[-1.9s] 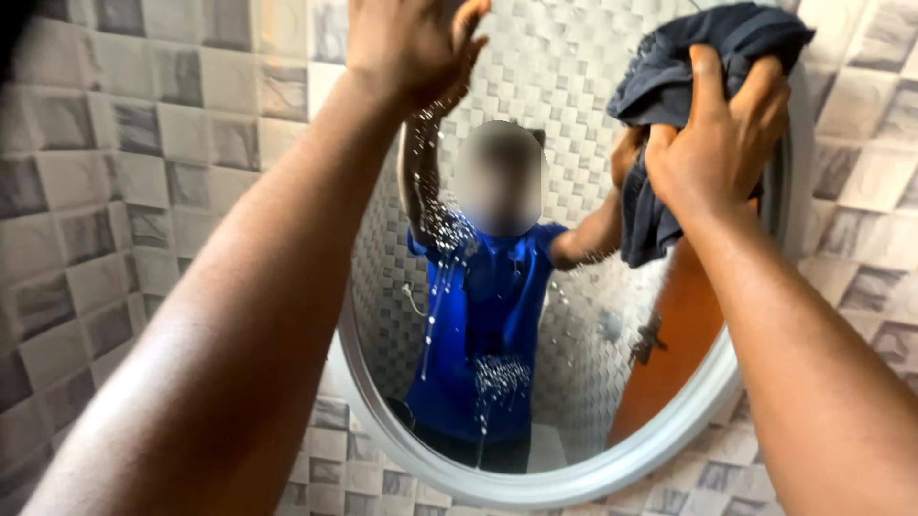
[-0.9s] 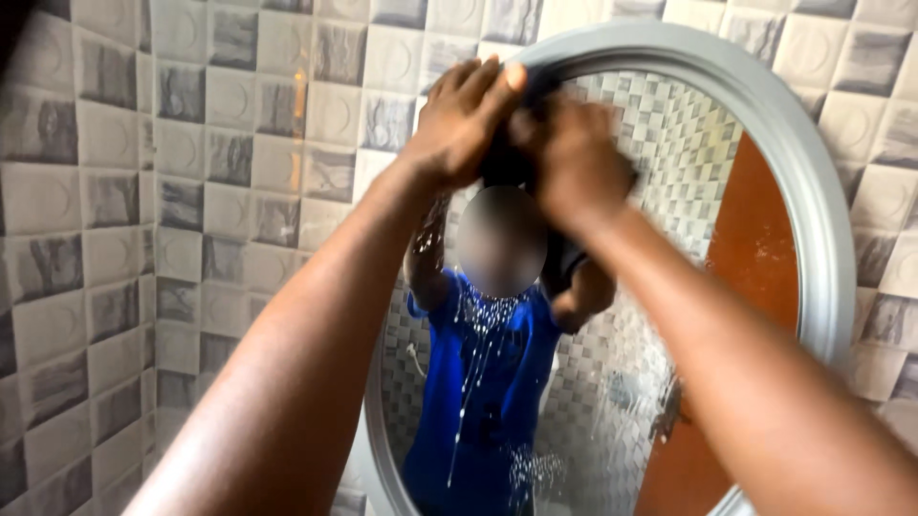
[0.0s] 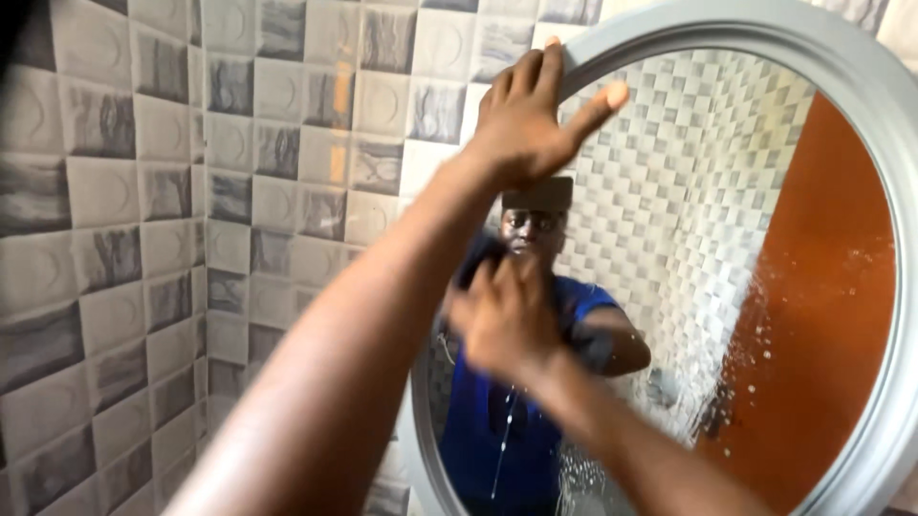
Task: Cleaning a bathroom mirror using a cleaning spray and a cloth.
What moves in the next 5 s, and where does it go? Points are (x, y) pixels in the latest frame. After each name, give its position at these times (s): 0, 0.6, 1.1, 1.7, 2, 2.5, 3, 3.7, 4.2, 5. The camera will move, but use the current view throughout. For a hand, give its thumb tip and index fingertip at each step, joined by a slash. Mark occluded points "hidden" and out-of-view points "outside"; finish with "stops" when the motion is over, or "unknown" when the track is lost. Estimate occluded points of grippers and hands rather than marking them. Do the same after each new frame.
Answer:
dark navy cloth: (509, 287) (727, 92) (635, 211) (663, 84) (855, 300) (590, 351) (768, 178) (645, 106) (466, 433) (545, 474)
left hand: (612, 94)/(547, 37) (603, 103)/(548, 37) (590, 116)/(537, 45) (592, 109)/(547, 46) (603, 118)/(552, 42) (625, 121)/(574, 50) (598, 129)/(543, 58) (542, 125)/(561, 69) (589, 195)/(555, 160) (672, 322)/(657, 249)
right hand: (460, 300)/(469, 267) (653, 122)/(679, 133) (610, 234)/(624, 211) (656, 132)/(651, 91) (824, 316)/(868, 284) (598, 386)/(604, 375) (682, 222)/(670, 226) (607, 132)/(668, 85) (454, 480)/(439, 463) (565, 491)/(543, 457)

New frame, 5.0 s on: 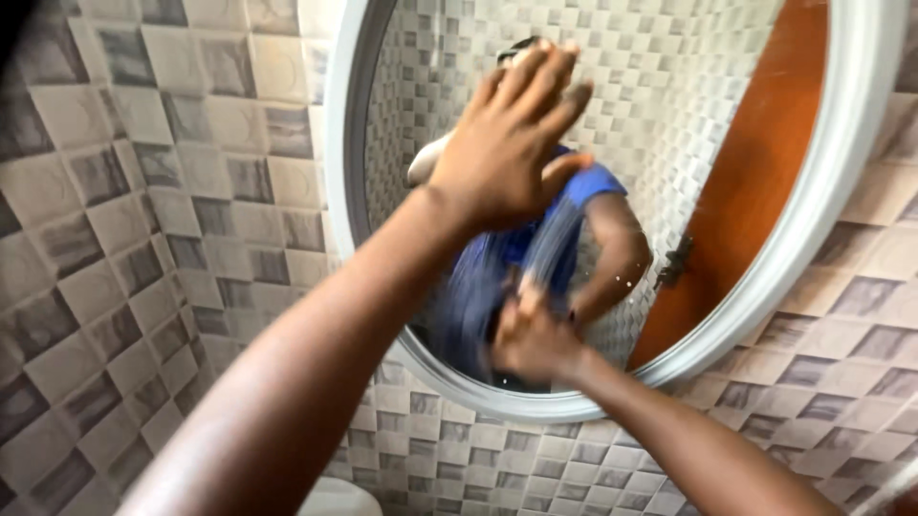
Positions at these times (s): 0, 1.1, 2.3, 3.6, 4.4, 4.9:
dark navy cloth: (485, 315) (746, 124) (755, 261) (574, 392) (602, 400) (485, 318)
left hand: (590, 148)/(584, 68) (811, 99)/outside (537, 408)/(531, 422) (498, 395)/(482, 387) (453, 373)/(448, 373) (447, 379)/(447, 387)
right hand: (502, 327)/(484, 302) (764, 82)/(795, 32) (752, 283)/(805, 230) (571, 417)/(577, 406) (592, 430)/(598, 410) (490, 327)/(490, 287)

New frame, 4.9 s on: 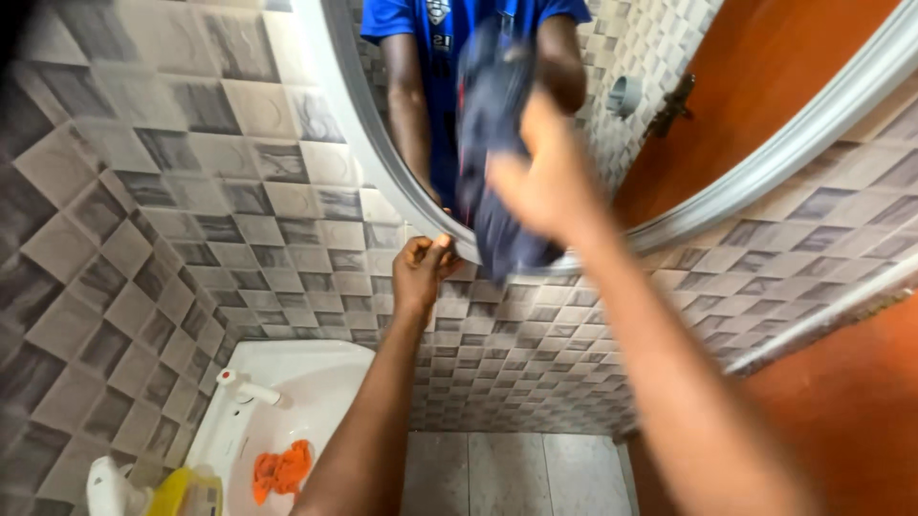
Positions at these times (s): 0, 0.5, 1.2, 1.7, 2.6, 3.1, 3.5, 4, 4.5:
dark navy cloth: (499, 151) (506, 200) (513, 251) (514, 259) (518, 232) (637, 97) (506, 82) (428, 173) outside
left hand: (444, 239)/(443, 247) (441, 243)/(445, 241) (453, 236)/(452, 236) (466, 265)/(463, 251) (474, 259)/(474, 256) (476, 254)/(471, 270) (457, 273)/(449, 266) (407, 257)/(402, 235) outside

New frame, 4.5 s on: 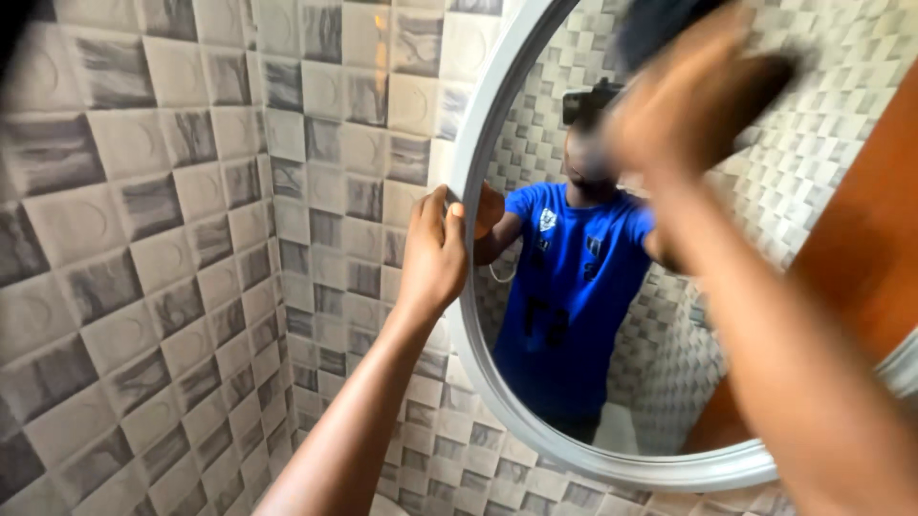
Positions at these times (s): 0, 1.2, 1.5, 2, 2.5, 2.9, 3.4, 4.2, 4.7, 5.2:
dark navy cloth: (696, 57) outside outside outside outside outside outside outside outside (705, 13)
left hand: (455, 211)/(441, 190) outside outside outside outside outside outside outside outside outside
right hand: (594, 123)/(597, 86) outside outside outside outside outside outside outside outside (698, 29)/(701, 7)

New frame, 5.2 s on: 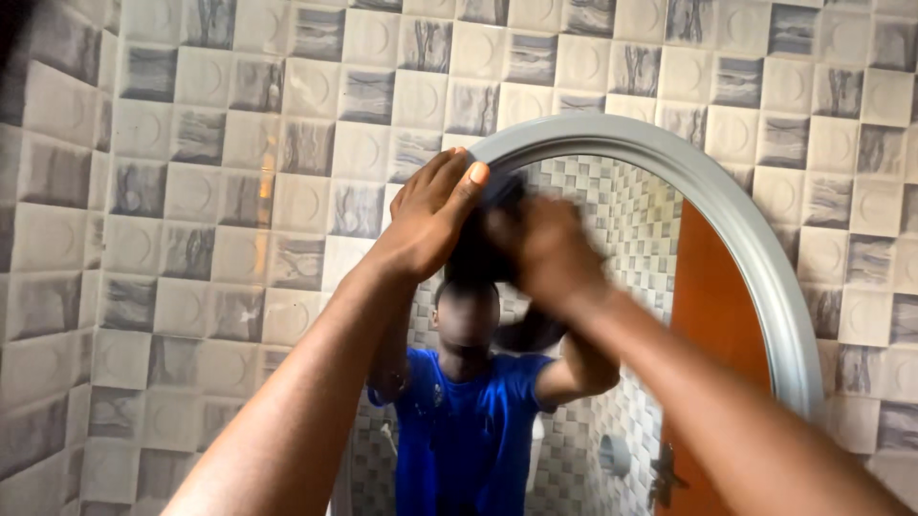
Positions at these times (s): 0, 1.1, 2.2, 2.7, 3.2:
dark navy cloth: (499, 241) (620, 178) (412, 492) (440, 287) (689, 289)
left hand: (479, 171)/(461, 149) (481, 189)/(442, 146) (463, 168)/(446, 149) (453, 159)/(452, 181) (569, 238)/(523, 178)
right hand: (498, 252)/(496, 237) (600, 220)/(623, 185) outside (455, 294)/(435, 267) (686, 304)/(712, 257)

